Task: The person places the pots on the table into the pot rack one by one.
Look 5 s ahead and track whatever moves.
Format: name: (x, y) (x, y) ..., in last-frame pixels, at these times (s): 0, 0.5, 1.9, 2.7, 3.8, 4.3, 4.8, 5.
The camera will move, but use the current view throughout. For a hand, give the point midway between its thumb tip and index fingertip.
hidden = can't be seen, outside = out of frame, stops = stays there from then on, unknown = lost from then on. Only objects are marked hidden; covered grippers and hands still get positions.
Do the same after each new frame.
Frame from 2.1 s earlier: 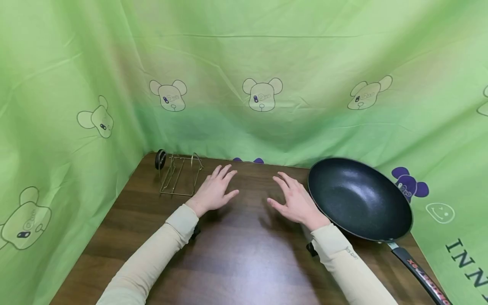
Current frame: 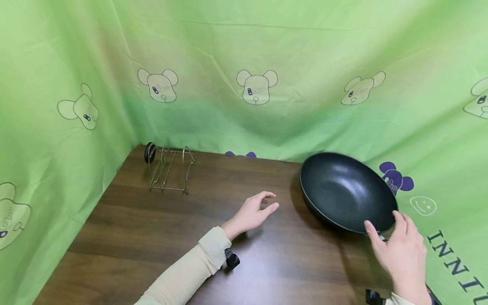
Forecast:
black wok with long handle: (348, 194) (348, 194) (352, 193) (357, 196) (362, 200) (363, 201) stops
left hand: (290, 200) (300, 206) (318, 230) (330, 239) (330, 247) (329, 240) (326, 244) (326, 243)
right hand: (394, 217) (417, 241) (380, 259) (343, 246) (340, 223) (336, 215) stops

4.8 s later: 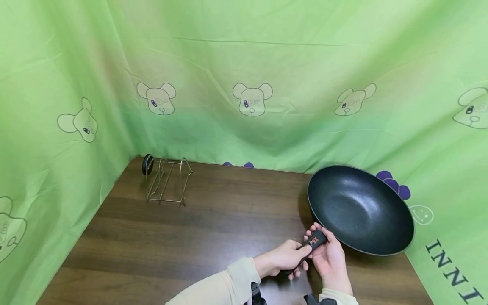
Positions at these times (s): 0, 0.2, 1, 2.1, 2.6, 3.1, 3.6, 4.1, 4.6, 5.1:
black wok with long handle: (361, 210) (361, 210) (361, 210) (372, 204) (371, 204) (368, 201) (366, 198) (364, 195) (361, 193) (357, 191)

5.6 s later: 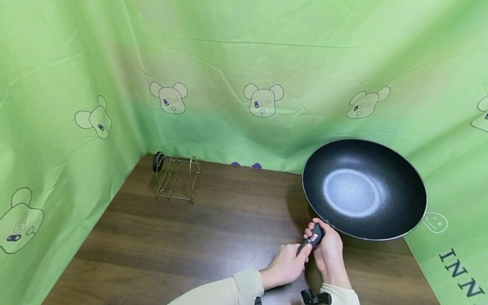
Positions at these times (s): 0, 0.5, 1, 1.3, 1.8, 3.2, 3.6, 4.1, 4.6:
black wok with long handle: (364, 190) (359, 186) (355, 183) (353, 181) (349, 178) (342, 172) (339, 169) (334, 167) (329, 163)
left hand: (322, 254) (321, 254) (318, 252) (317, 251) (316, 250) (312, 248) (312, 247) (310, 246) (307, 245)
right hand: (330, 220) (327, 219) (324, 218) (322, 217) (320, 214) (316, 212) (315, 211) (312, 210) (309, 209)

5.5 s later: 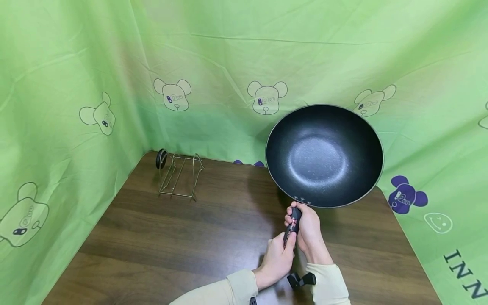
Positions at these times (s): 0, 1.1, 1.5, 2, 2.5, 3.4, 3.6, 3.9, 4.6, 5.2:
black wok with long handle: (324, 157) (312, 152) (309, 152) (304, 151) (299, 151) (290, 149) (289, 149) (287, 148) (282, 145) (281, 145)
left hand: (308, 241) (302, 238) (300, 237) (297, 236) (295, 236) (292, 234) (291, 233) (290, 233) (288, 232) (286, 230)
right hand: (307, 204) (300, 202) (297, 201) (294, 200) (290, 200) (284, 199) (283, 199) (282, 199) (277, 198) (277, 197)

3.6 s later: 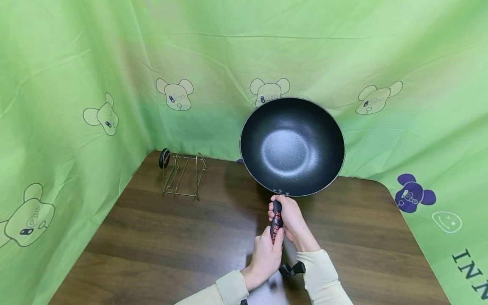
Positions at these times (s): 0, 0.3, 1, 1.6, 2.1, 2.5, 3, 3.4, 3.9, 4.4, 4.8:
black wok with long handle: (292, 147) (290, 147) (285, 144) (284, 143) (283, 139) (282, 136) (278, 134) (274, 134) (271, 132) (269, 134) (267, 136)
left hand: (295, 233) (294, 233) (291, 231) (290, 230) (288, 228) (287, 228) (284, 227) (283, 227) (279, 228) (277, 226) (277, 224)
right hand: (286, 198) (285, 198) (281, 197) (280, 196) (279, 193) (278, 192) (276, 193) (274, 192) (271, 191) stops

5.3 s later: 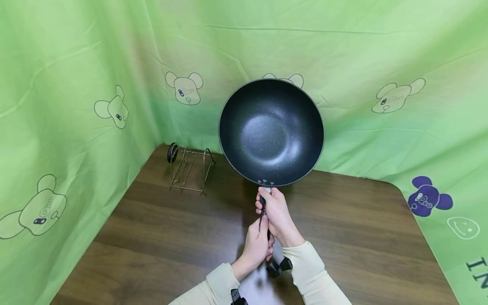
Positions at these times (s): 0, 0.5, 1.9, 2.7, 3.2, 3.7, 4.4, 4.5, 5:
black wok with long handle: (271, 133) (266, 133) (261, 133) (258, 131) (255, 130) (256, 128) stops
left hand: (282, 223) (282, 224) (277, 223) (277, 223) (276, 221) (274, 222) (270, 223) stops
right hand: (273, 190) (271, 191) (265, 190) (262, 190) (260, 189) (260, 187) stops

